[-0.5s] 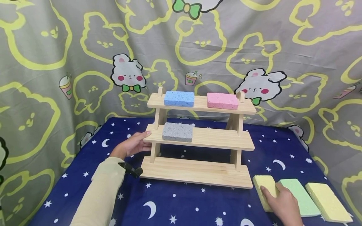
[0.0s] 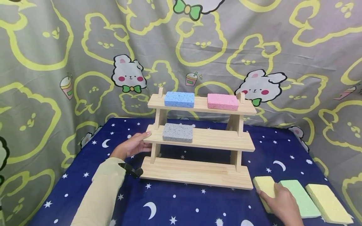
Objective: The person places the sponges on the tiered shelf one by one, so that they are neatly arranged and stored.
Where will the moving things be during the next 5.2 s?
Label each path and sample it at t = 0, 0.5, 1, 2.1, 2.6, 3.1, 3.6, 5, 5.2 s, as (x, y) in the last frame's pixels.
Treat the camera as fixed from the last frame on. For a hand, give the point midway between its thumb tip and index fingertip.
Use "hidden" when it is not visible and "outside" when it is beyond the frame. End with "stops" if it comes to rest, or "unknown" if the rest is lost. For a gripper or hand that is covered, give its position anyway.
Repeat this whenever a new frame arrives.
yellow sponge: (268, 194) (272, 188) (273, 180) (253, 155) (238, 144) (227, 139) (224, 137) stops
right hand: (269, 189) (275, 182) (270, 176) (249, 151) (235, 143) (224, 139) (220, 138) (223, 134) (226, 134)

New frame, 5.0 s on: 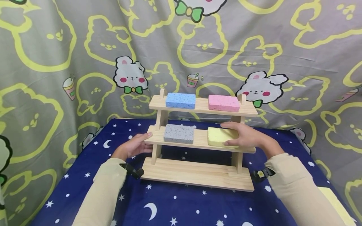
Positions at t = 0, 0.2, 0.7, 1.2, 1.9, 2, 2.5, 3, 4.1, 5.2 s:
green sponge: (295, 198) (295, 198) (295, 198) (295, 198) (295, 198) (295, 198) (295, 198) (295, 198) (300, 201) (264, 184)
right hand: (224, 135) (227, 135) (242, 136) (254, 143) (274, 159) (276, 161) (290, 174) (302, 186) (302, 196) (263, 180)

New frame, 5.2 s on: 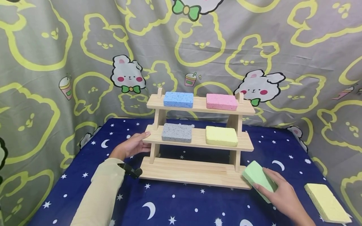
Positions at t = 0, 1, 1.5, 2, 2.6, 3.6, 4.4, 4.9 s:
green sponge: (261, 181) (221, 173) (205, 170) (193, 170) (182, 169) (172, 167) stops
right hand: (260, 178) (218, 173) (202, 171) (190, 172) (178, 171) (167, 168) (181, 168) (198, 171)

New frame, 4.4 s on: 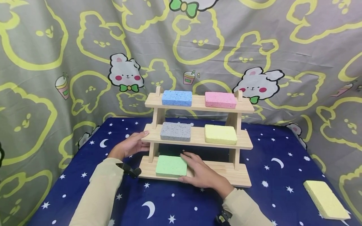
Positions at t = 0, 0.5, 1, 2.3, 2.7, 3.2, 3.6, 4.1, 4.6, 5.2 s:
yellow sponge: (326, 200) (326, 200) (326, 200) (326, 200) (326, 200) (327, 200) (326, 200) (307, 193) (281, 182) (259, 178)
right hand: (180, 167) (197, 170) (218, 175) (289, 174) (315, 182) (326, 202) (328, 205) (311, 192) (284, 181) (260, 178)

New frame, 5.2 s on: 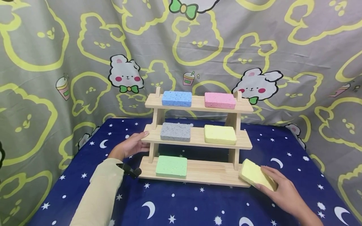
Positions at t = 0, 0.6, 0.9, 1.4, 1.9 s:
yellow sponge: (258, 176) (235, 174) (226, 172) (221, 172) (219, 171)
right hand: (259, 177) (235, 175) (227, 174) (221, 172) (218, 172)

